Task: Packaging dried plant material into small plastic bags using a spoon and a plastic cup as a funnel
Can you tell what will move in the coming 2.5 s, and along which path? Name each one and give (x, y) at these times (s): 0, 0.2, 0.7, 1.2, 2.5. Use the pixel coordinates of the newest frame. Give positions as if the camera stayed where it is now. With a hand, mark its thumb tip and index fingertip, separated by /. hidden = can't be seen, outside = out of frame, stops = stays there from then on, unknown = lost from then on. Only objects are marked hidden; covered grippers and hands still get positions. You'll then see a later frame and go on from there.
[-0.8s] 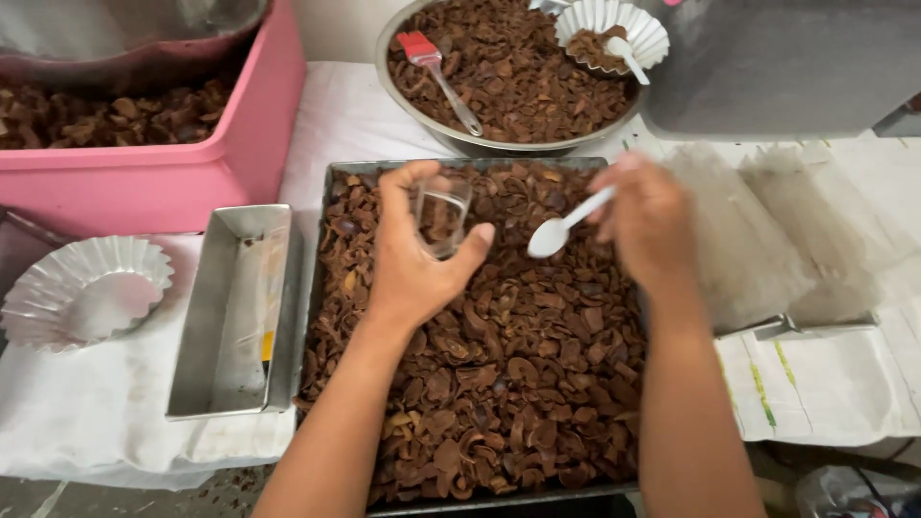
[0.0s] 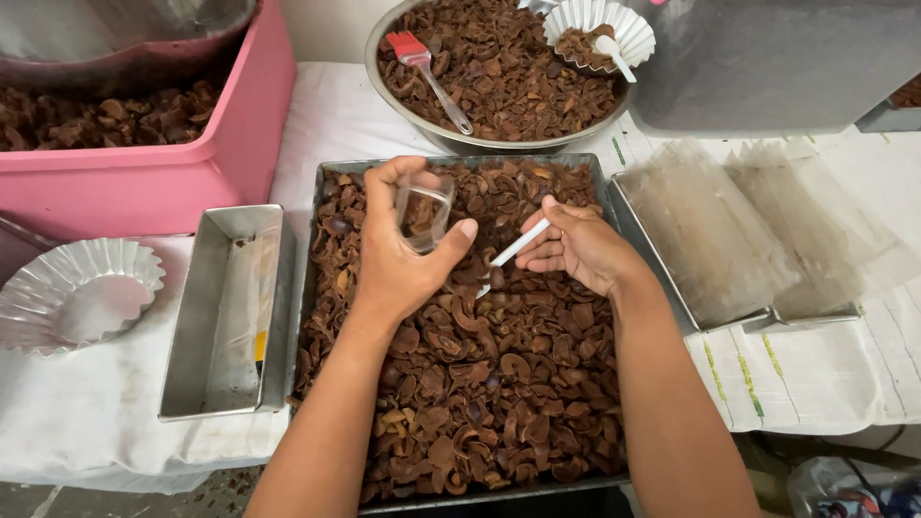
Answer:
white plastic spoon: (517, 248) (519, 242) (587, 184) (539, 151) (549, 202)
clear plastic cup funnel with small bag: (422, 210) (415, 209) (459, 225) (465, 221) (472, 234)
left hand: (474, 228)/(420, 167) (473, 230)/(414, 160) (510, 258)/(456, 176) (519, 257)/(463, 172) (524, 266)/(478, 188)
right hand: (546, 199)/(522, 230) (566, 188)/(535, 218) (695, 112)/(629, 151) (604, 65)/(570, 120) (623, 166)/(580, 182)

